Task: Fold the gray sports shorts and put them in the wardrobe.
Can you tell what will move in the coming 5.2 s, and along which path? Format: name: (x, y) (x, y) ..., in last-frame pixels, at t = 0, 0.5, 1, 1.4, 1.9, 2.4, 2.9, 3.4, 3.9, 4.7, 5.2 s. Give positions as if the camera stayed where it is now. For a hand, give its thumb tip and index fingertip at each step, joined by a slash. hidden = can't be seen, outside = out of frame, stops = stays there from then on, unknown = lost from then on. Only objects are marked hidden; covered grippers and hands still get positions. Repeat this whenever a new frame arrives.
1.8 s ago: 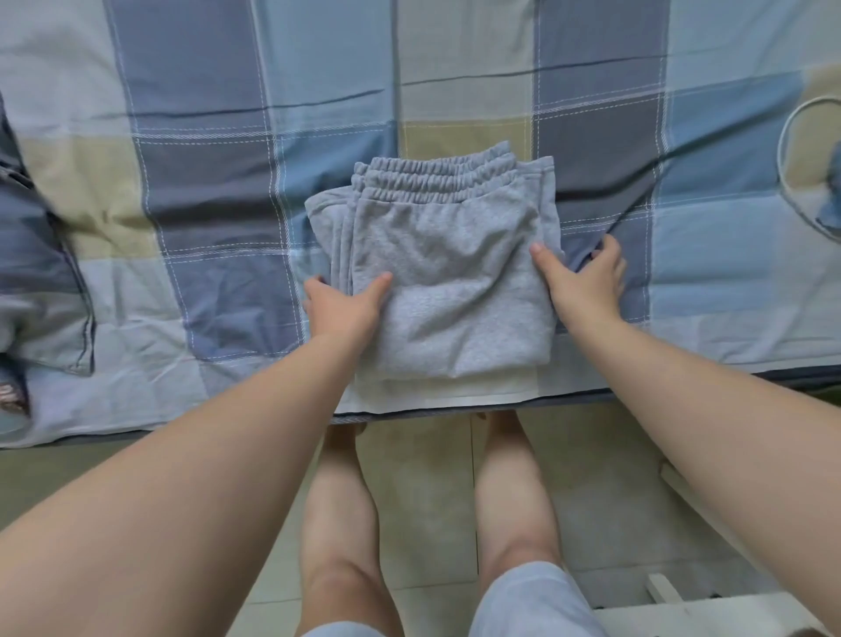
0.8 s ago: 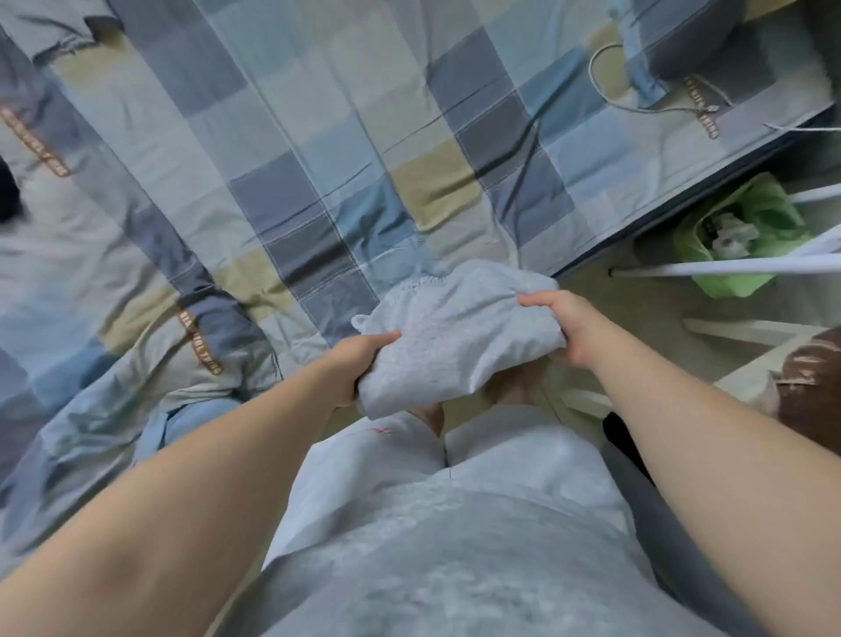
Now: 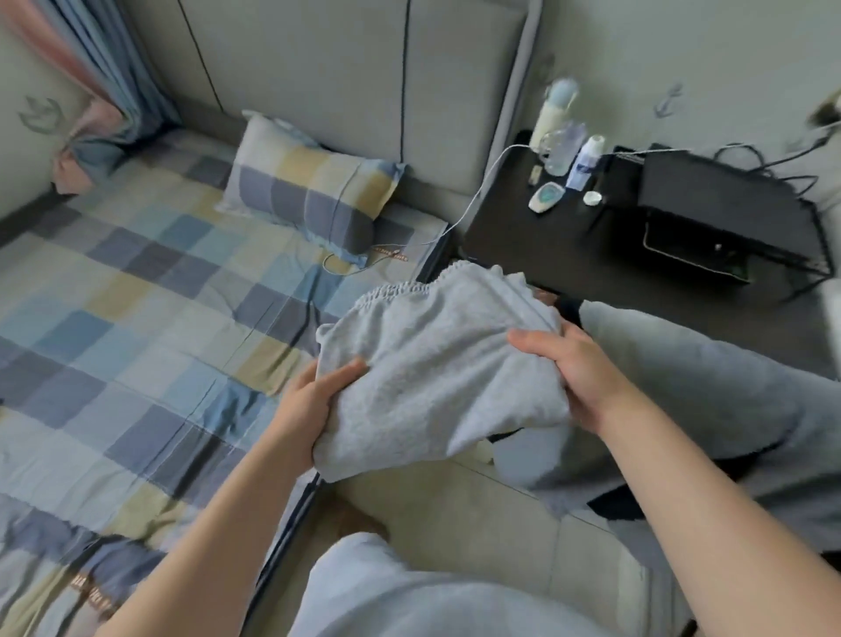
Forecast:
folded heather-gray sweat garment: (440, 368) outside outside outside outside outside outside outside outside stops
left hand: (365, 364)/(362, 354) (816, 377)/(793, 357) outside outside outside outside outside outside outside outside (743, 546)/(737, 493)
right hand: (505, 335)/(498, 314) outside outside outside outside outside outside outside outside outside (828, 608)/outside

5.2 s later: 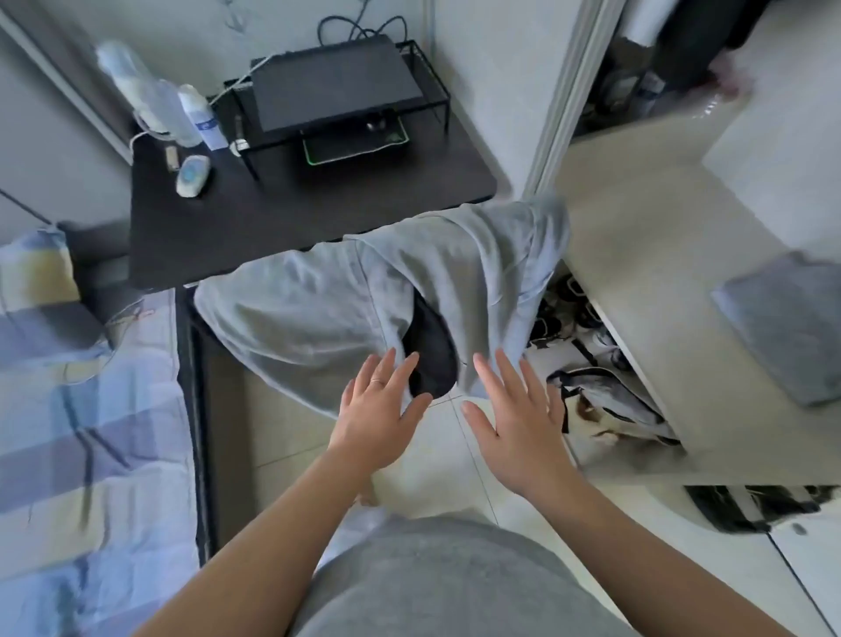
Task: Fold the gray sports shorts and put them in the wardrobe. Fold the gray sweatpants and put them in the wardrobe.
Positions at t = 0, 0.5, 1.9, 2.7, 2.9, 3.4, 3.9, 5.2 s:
left hand: (424, 391)/(412, 349) (100, 523)/(76, 484) outside outside outside outside outside outside
right hand: (468, 400)/(478, 353) (109, 514)/(113, 454) outside outside outside outside outside outside

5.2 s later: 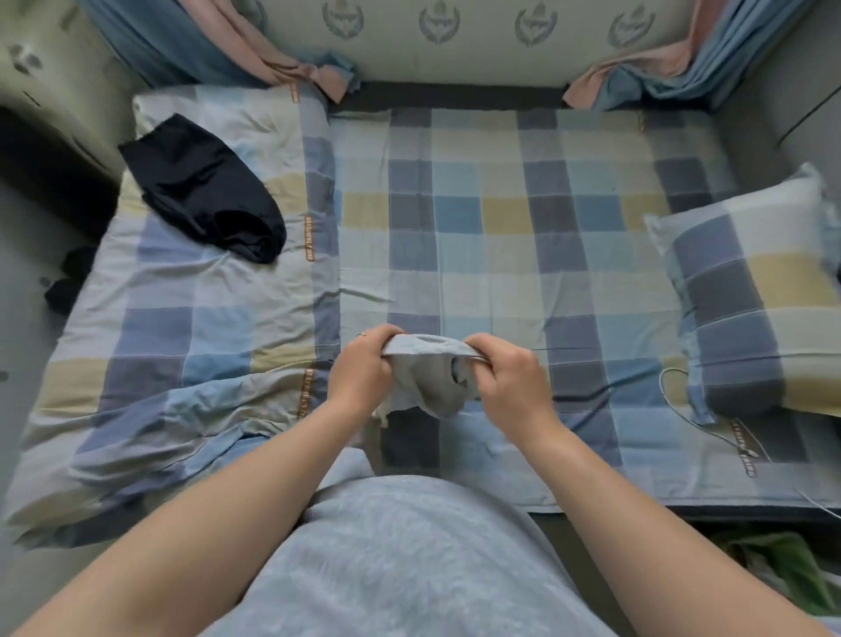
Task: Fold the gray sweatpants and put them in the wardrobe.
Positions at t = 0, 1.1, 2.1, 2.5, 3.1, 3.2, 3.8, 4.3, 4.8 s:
light gray shorts with white drawstring: (428, 372) (306, 271) (491, 384) (479, 358) (528, 331) (526, 330) (456, 426) (469, 417) (531, 407)
left hand: (377, 359)/(404, 339) (305, 315)/(283, 280) (479, 278)/(508, 294) (486, 283)/(481, 287) (486, 349)/(490, 350) (465, 329)/(466, 318) (465, 354)/(490, 367) (461, 356)/(449, 385) (501, 369)/(473, 302)
right hand: (476, 358)/(460, 358) (335, 220)/(332, 254) (513, 365)/(513, 329) (499, 342)/(493, 344) (593, 278)/(574, 273) (597, 289)/(578, 286) (513, 366)/(486, 307) (523, 339)/(512, 331) (599, 338)/(597, 348)

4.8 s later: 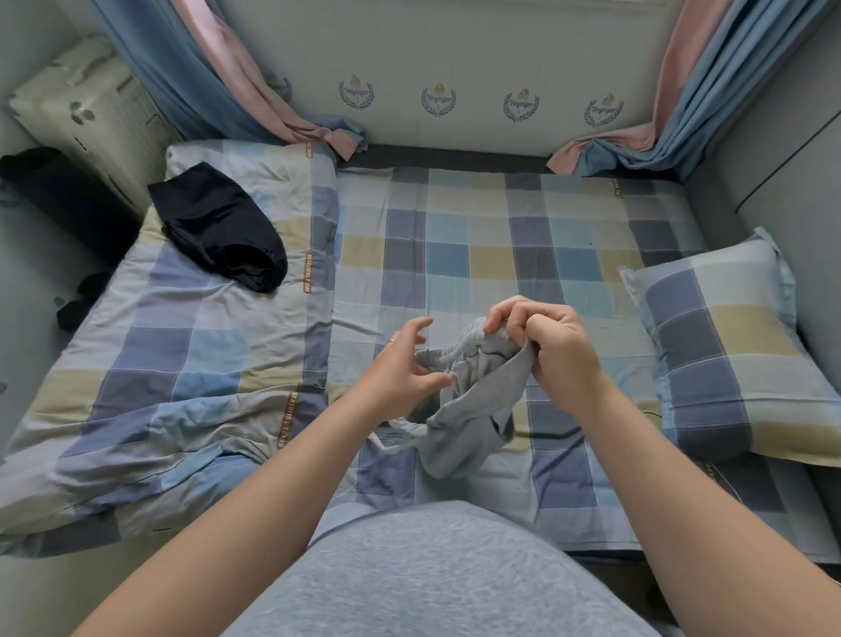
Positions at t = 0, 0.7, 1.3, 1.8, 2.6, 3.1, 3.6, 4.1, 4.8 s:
light gray shorts with white drawstring: (467, 401) (466, 411) (437, 416) (444, 424) (434, 411) (437, 377) (427, 384) (441, 362) (426, 399)
left hand: (453, 376)/(433, 319) (413, 335)/(407, 337) (286, 389)/(294, 388) (283, 403)/(291, 393) (309, 368)/(309, 365) (302, 332)/(302, 341) (389, 296)/(401, 299) (449, 346)/(447, 305) (386, 339)/(388, 314)
right hand: (521, 341)/(517, 347) (492, 366)/(503, 340) (583, 376)/(563, 367) (591, 380)/(580, 368) (560, 364)/(554, 354) (574, 322)/(579, 339) (487, 316)/(489, 322) (480, 324)/(470, 309) (474, 368)/(475, 357)

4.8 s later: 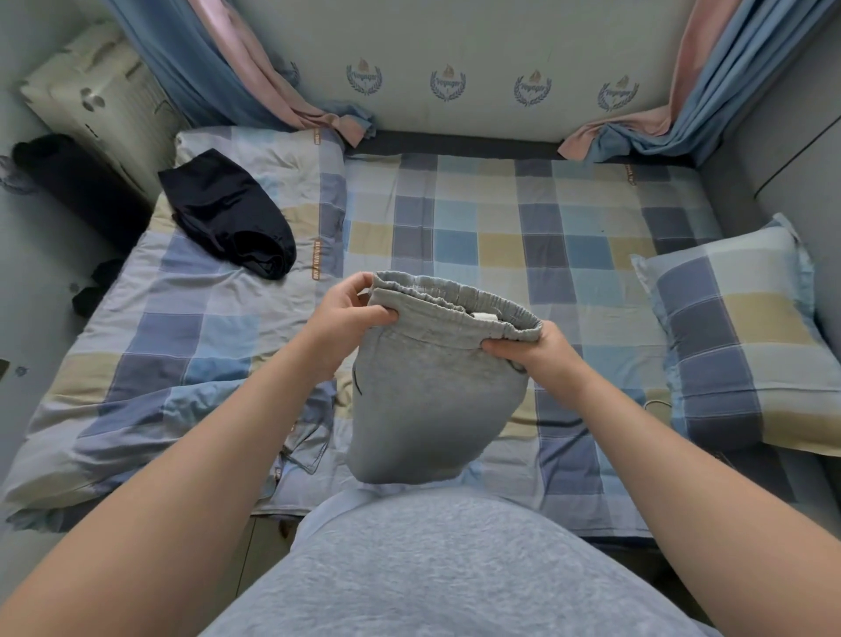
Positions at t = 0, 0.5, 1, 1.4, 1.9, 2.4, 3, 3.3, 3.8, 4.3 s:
light gray shorts with white drawstring: (434, 381) (455, 299) (441, 309) (428, 423) (414, 471) (418, 445) (424, 442) (424, 445) (396, 492) (398, 624)
left hand: (394, 321)/(396, 296) (398, 245)/(401, 224) (381, 322)/(387, 312) (368, 502)/(380, 490) (352, 561)/(354, 553) (388, 420)/(388, 417) (396, 434)/(370, 434) (400, 439)/(378, 443) (369, 466)/(356, 468) (376, 553)/(374, 540)
right hand: (481, 351)/(483, 341) (498, 254)/(502, 238) (480, 319)/(482, 311) (463, 518)/(458, 506) (423, 570)/(426, 568) (445, 430)/(448, 428) (449, 446)/(469, 457) (444, 454)/(451, 459) (435, 491)/(432, 499) outside

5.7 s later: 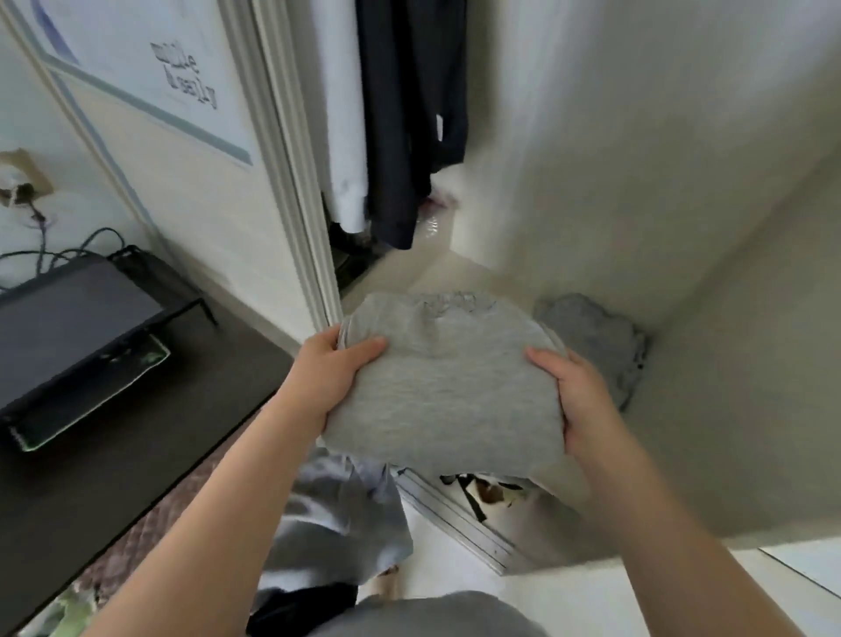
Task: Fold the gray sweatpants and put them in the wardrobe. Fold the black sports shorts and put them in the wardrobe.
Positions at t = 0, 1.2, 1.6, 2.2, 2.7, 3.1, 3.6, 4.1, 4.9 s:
light gray shorts with white drawstring: (447, 385) (601, 320) (591, 343) (589, 353) (589, 356) (589, 356) (589, 356) (589, 356) hidden
left hand: (386, 337)/(380, 334) (576, 297)/(572, 296) (578, 329)/(586, 312) (584, 338)/(591, 322) (534, 392)/(536, 367) (504, 393)/(503, 363) (497, 409)/(484, 367) (443, 612)/(402, 559) unknown
right hand: (519, 351)/(516, 342) (652, 328)/(665, 322) (601, 351)/(623, 333) (594, 346)/(622, 335) (551, 393)/(571, 384) (538, 414)/(557, 406) (529, 416)/(541, 385) (479, 573)/(471, 514) unknown

